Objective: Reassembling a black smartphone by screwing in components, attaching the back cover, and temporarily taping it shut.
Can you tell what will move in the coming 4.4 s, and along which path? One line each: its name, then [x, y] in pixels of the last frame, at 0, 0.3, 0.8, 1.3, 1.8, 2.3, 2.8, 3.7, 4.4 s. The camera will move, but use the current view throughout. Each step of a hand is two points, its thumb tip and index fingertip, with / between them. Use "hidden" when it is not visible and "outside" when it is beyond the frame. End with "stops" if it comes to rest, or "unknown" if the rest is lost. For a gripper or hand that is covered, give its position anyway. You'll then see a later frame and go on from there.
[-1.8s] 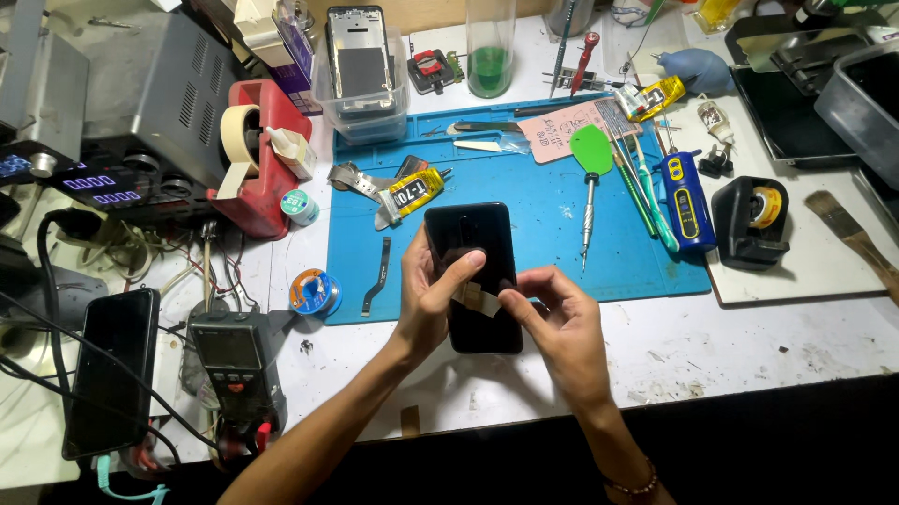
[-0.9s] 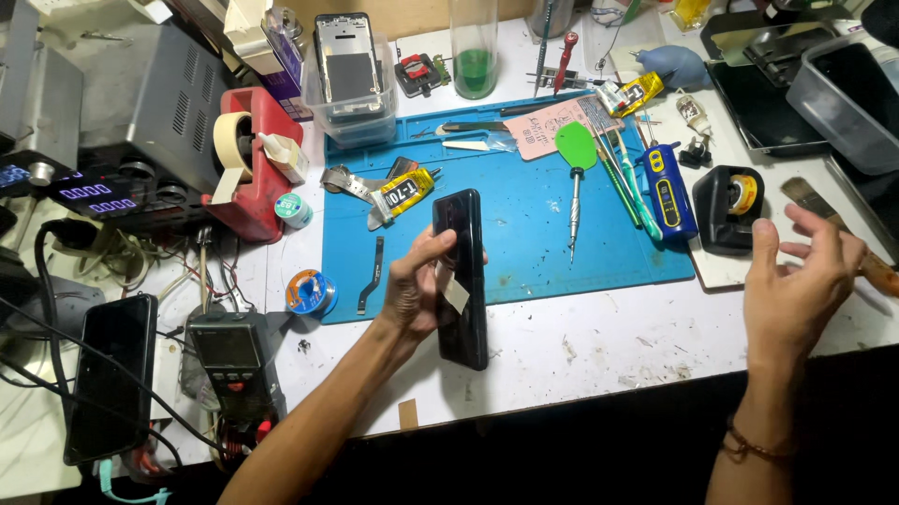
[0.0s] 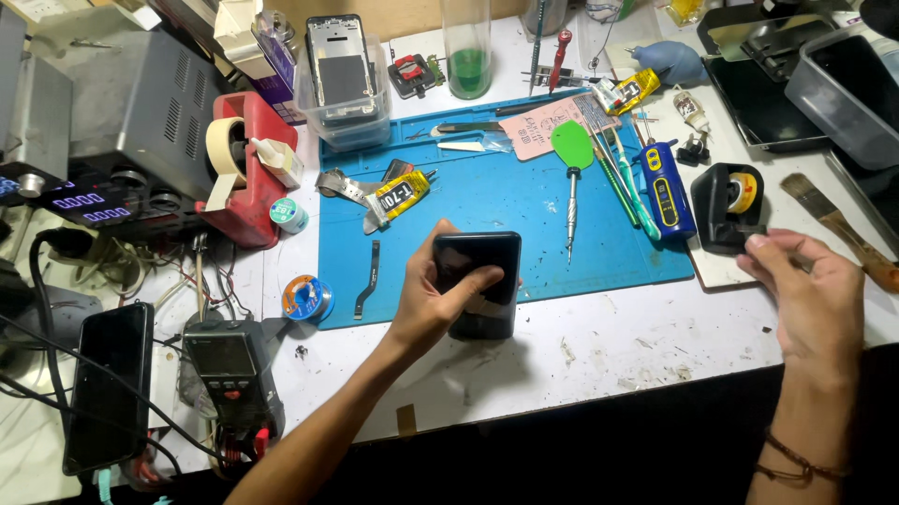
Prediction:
black smartphone: [479, 283] [486, 285] [482, 285] [474, 289] [468, 295] [477, 297] [479, 300] [462, 250] [472, 260]
piece of beige masking tape: [482, 304] [489, 306] [484, 306] hidden hidden hidden hidden [464, 258] [469, 262]
left hand: [499, 273]/[472, 262] [504, 283]/[478, 265] [503, 277]/[476, 262] [497, 278]/[473, 268] [491, 280]/[471, 272] [496, 286]/[473, 279] [503, 297]/[474, 283] [449, 228]/[433, 202] [477, 279]/[454, 223]
right hand: [754, 237]/[763, 239] [745, 246]/[752, 246] [667, 263]/[666, 242] [513, 253]/[462, 182] [482, 272]/[444, 182] [491, 292]/[484, 251] [467, 259]/[494, 269] [488, 257]/[489, 245] [523, 270]/[504, 270]

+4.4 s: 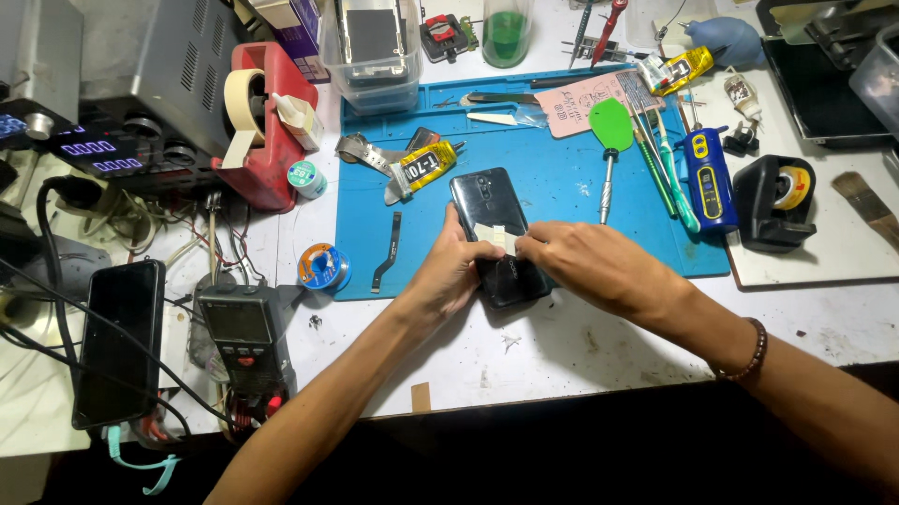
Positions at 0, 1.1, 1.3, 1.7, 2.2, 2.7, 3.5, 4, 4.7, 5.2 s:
left hand: [504, 257]/[483, 197] [503, 251]/[486, 196] [502, 254]/[490, 200] [498, 253]/[487, 198] [502, 252]/[489, 197] [504, 255]/[493, 197] [507, 255]/[491, 196] [516, 245]/[495, 198] [512, 249]/[494, 202] [515, 249]/[501, 200]
right hand: [553, 252]/[532, 250] [527, 225]/[523, 225] [532, 213]/[531, 202] [521, 252]/[516, 255] [519, 240]/[508, 237] [521, 233]/[492, 225] [520, 225]/[494, 219] [518, 223]/[494, 218] [508, 213]/[480, 203] [541, 231]/[508, 240]

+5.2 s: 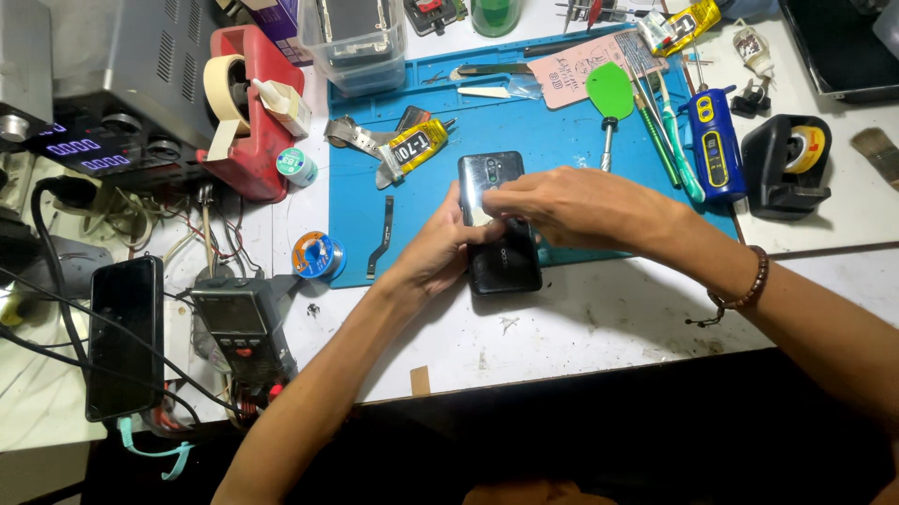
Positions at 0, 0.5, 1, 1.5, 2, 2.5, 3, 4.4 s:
piece of beige masking tape: [480, 215] [477, 182] [540, 169] [540, 158] stops
right hand: [533, 209]/[500, 220] [506, 167]/[483, 164] [562, 187]/[562, 185] [500, 220]/[510, 211] [508, 221]/[507, 218] [514, 225]/[510, 224] [518, 222]/[514, 221] [525, 223]/[524, 211]

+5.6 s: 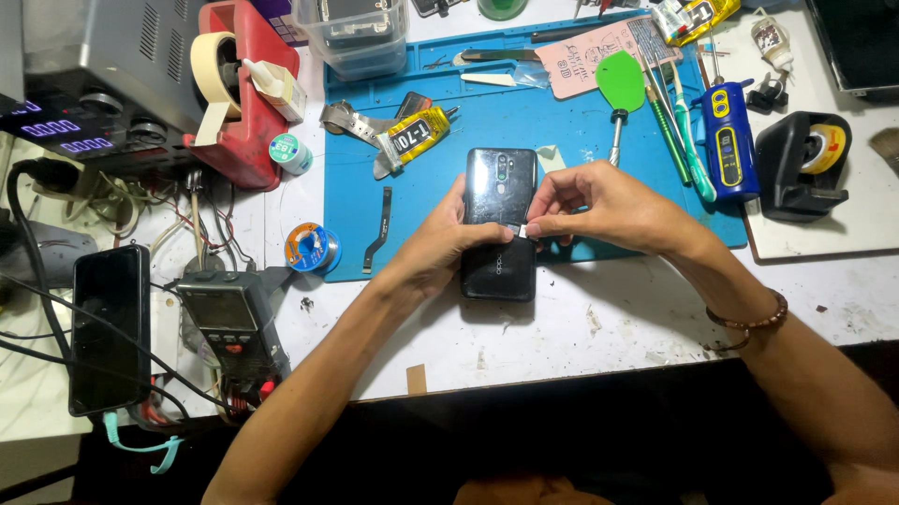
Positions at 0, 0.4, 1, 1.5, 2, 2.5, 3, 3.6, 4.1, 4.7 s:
black smartphone: [500, 224] [499, 223] [495, 238] [493, 264] [498, 272] stops
small SIM card tray: [517, 230] [521, 231] [561, 167] [544, 172] [532, 189] [532, 196] [531, 199] [532, 210] [536, 221] [530, 218]
left hand: [524, 239]/[487, 173] [527, 236]/[498, 172] [494, 195]/[507, 214] [516, 215]/[569, 274] [528, 215]/[561, 298] [527, 213]/[550, 307] [532, 212]/[546, 312] [538, 211]/[538, 322] [536, 224]/[551, 317] [532, 217]/[547, 299]
right hand: [526, 237]/[529, 226] [529, 237]/[528, 226] [573, 176]/[564, 163] [557, 182]/[538, 142] [536, 205]/[521, 161] [536, 211]/[520, 174] [534, 213]/[523, 179] [536, 220]/[525, 194] [544, 226]/[539, 217] [535, 219]/[529, 212]

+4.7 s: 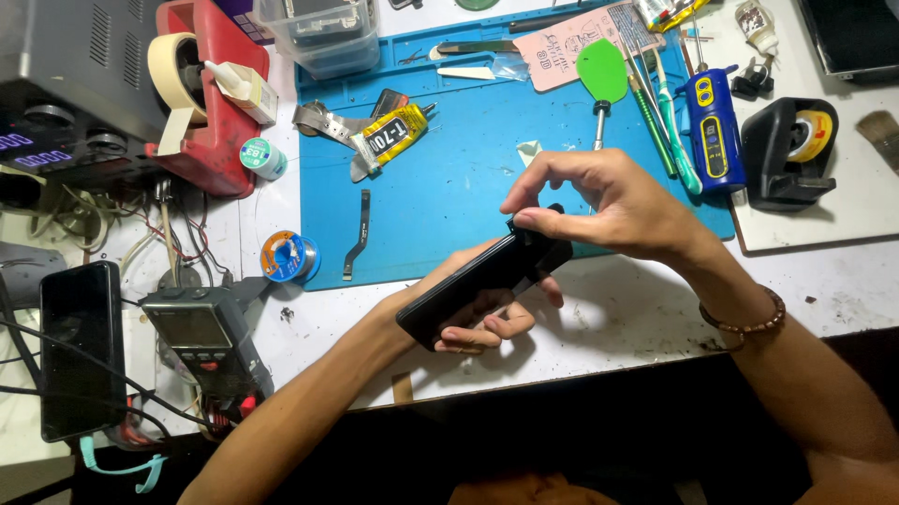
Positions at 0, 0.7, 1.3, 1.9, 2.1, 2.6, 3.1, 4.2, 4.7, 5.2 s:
black smartphone: [485, 282] [480, 275] [471, 265] [463, 265] [463, 266] [451, 255] [467, 215] [474, 251] [458, 213] [459, 219]
left hand: [515, 219]/[533, 305] [508, 207]/[519, 294] [490, 189]/[505, 276] [485, 206]/[531, 256] [486, 192]/[525, 257] [478, 170]/[488, 266] [446, 167]/[481, 181] [490, 222]/[486, 177] [385, 154]/[454, 139] [430, 167]/[463, 158]
right hand: [517, 223]/[510, 217] [516, 222]/[510, 223] [533, 219]/[503, 193] [519, 198]/[496, 198] [515, 196]/[498, 194] [497, 199]/[507, 200] [601, 250]/[615, 249] [815, 193]/[829, 185] [803, 166]/[811, 168] [799, 195]/[812, 200]

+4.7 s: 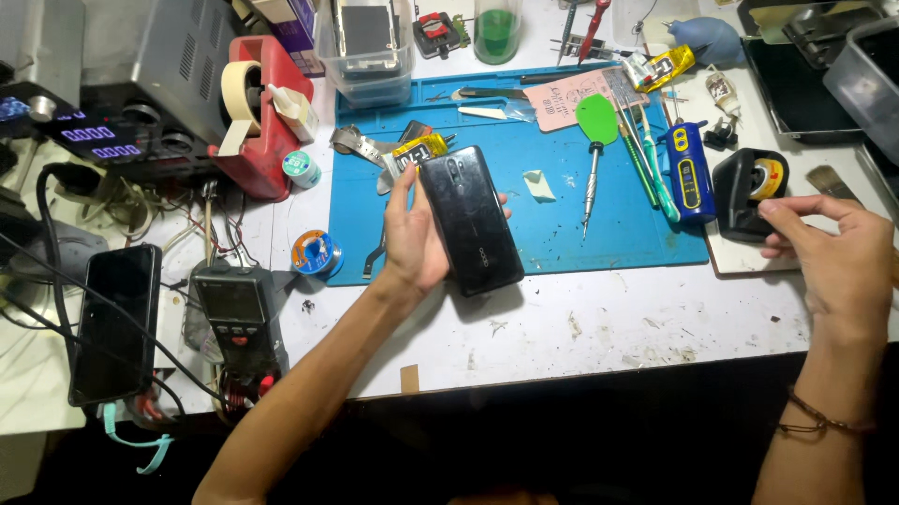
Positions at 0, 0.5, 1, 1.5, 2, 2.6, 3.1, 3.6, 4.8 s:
black smartphone: [471, 220] [472, 225] [473, 232] [477, 222] [492, 240] [489, 238] [491, 241] [491, 244] [543, 231]
left hand: [415, 166]/[471, 160] [453, 176]/[477, 176] [472, 195]/[472, 183] [474, 187]/[470, 174] [510, 214]/[502, 188] [504, 211]/[499, 189] [508, 219]/[503, 192] [502, 215]/[497, 193] [495, 237]/[497, 206]
right hand: [757, 202]/[764, 204] [755, 226]/[767, 231] [774, 234]/[784, 238] [567, 260]/[569, 254] [540, 212]/[553, 180] [540, 207]/[557, 167] [529, 203]/[553, 170] [502, 204]/[508, 196] [599, 193]/[645, 146]

